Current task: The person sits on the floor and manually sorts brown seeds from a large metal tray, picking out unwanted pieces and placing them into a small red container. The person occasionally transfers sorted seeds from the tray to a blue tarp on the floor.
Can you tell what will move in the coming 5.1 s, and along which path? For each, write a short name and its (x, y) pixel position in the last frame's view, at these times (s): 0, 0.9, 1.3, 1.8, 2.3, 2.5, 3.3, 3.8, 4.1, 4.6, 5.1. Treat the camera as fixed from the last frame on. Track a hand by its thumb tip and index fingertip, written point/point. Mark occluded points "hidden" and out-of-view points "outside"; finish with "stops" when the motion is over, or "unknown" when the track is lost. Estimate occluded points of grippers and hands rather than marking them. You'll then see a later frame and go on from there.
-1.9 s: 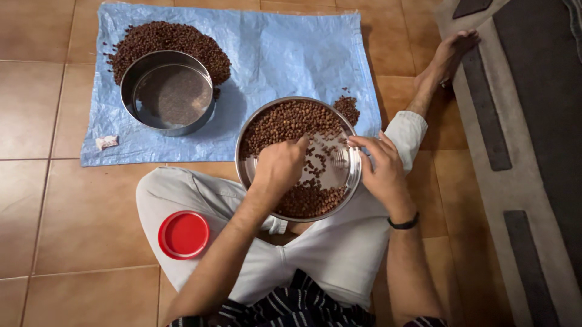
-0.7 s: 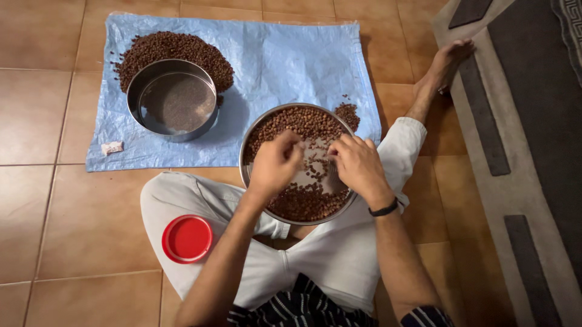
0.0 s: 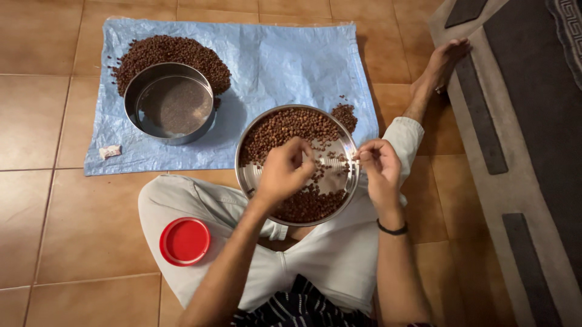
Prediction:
left hand: (310, 160)/(308, 157) (302, 141)/(311, 152) (285, 153)/(298, 183) (121, 223)/(147, 232) (124, 227)/(153, 225) (127, 225)/(158, 222) (238, 176)/(242, 180) (325, 181)/(332, 173) (326, 182)/(325, 174) (311, 181)/(311, 172) (326, 183)/(333, 180)
right hand: (362, 149)/(362, 148) (337, 158)/(340, 154) (347, 158)/(343, 150) (363, 162)/(348, 151) (351, 171)/(344, 165) (344, 173)/(335, 164) (348, 179)/(343, 178) (355, 186)/(352, 186) (353, 186)/(348, 187) (351, 182)/(342, 180) (356, 177)/(348, 176)

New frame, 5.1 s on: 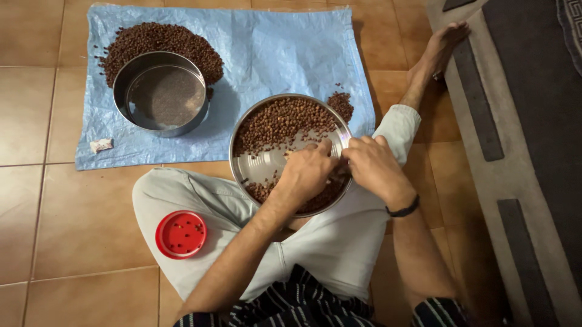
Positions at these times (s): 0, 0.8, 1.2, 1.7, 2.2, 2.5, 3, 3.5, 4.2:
left hand: (324, 168)/(331, 165) (330, 165)/(332, 160) (271, 135)/(276, 138) (271, 136)/(280, 147) (287, 146)/(291, 154) (272, 141)/(287, 158) (247, 127)/(263, 154) (260, 141)/(255, 145) (296, 150)/(297, 145)
right hand: (354, 162)/(346, 161) (354, 163)/(344, 158) (341, 170)/(331, 165) (344, 167)/(333, 166) (338, 176)/(328, 164) (341, 161)/(340, 153) (346, 155)/(338, 145) (335, 164)/(329, 149) (319, 153)/(318, 145)

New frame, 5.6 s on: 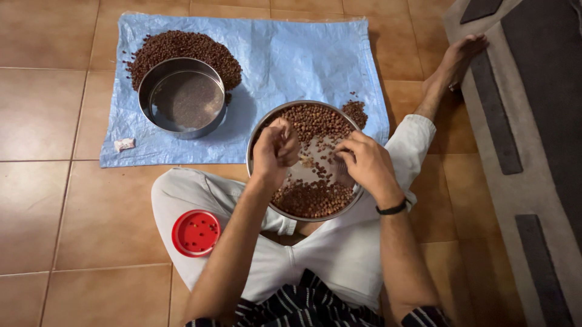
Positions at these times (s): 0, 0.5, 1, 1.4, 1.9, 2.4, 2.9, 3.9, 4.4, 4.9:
left hand: (281, 123)/(285, 136) (269, 142)/(281, 159) (241, 154)/(263, 169) (209, 163)/(226, 170) (202, 173)/(218, 176) (189, 179)/(204, 180) (182, 182)/(197, 183) (256, 158)/(250, 150) (254, 157)/(257, 153) (259, 159)/(261, 157)
right hand: (340, 153)/(339, 149) (337, 154)/(336, 150) (341, 155)/(336, 146) (335, 164)/(321, 155) (340, 167)/(323, 163) (311, 167)/(299, 155) (278, 178)/(261, 168) (287, 156)/(264, 144) (329, 154)/(318, 147) (292, 156)/(295, 151)

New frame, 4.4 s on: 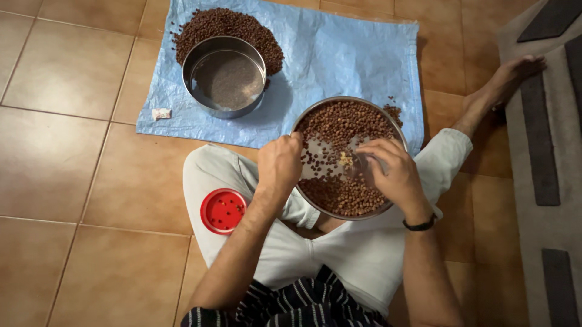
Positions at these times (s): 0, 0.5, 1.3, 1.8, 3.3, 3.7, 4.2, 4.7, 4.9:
left hand: (291, 150)/(294, 147) (296, 153)/(298, 152) (268, 132)/(275, 134) (258, 152)/(271, 156) (178, 196)/(221, 170) (239, 179)/(242, 167) (304, 159)/(310, 154) (302, 156)/(306, 154) (307, 153)/(312, 149)
right hand: (369, 160)/(359, 151) (331, 155)/(334, 150) (339, 134)/(335, 131) (313, 145)/(318, 141) (377, 177)/(380, 174) (383, 174)/(386, 165) (369, 171)/(362, 153) (350, 173)/(339, 155) (340, 171)/(332, 151)

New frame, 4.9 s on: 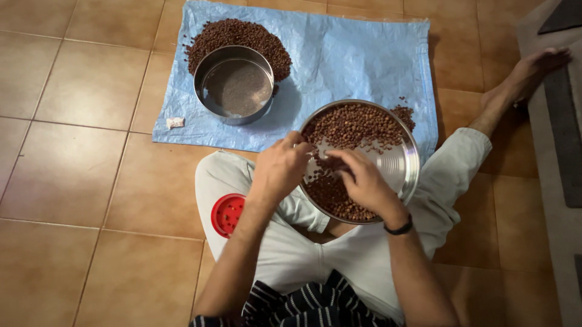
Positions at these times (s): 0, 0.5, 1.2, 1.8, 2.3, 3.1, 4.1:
left hand: (304, 156)/(309, 153) (302, 163)/(315, 158) (289, 171)/(285, 152) (291, 171)/(286, 152) (290, 172)/(287, 154) (314, 180)/(320, 175) (329, 179)/(336, 176)
right hand: (339, 173)/(330, 154) (335, 171)/(318, 150) (318, 179)/(300, 164) (316, 178)/(300, 167) (323, 182)/(307, 173) (367, 193)/(348, 189) (360, 189)/(350, 179)

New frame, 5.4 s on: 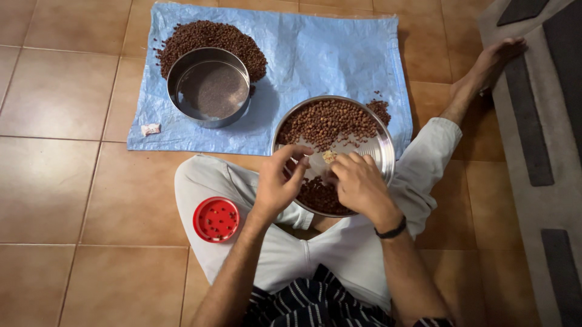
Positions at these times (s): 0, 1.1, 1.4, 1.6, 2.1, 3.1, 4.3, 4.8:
left hand: (306, 160)/(309, 152) (304, 154)/(303, 146) (306, 155)/(309, 150) (307, 154)/(310, 151) (313, 148)/(307, 149) (316, 136)/(320, 135) (277, 127)/(283, 131) (315, 162)/(313, 160)
right hand: (341, 180)/(334, 175) (343, 156)/(330, 145) (350, 152)/(345, 144) (338, 151)/(339, 146) (344, 155)/(344, 153) (342, 149)/(343, 144) (339, 144)/(338, 140) (347, 144)/(348, 142)

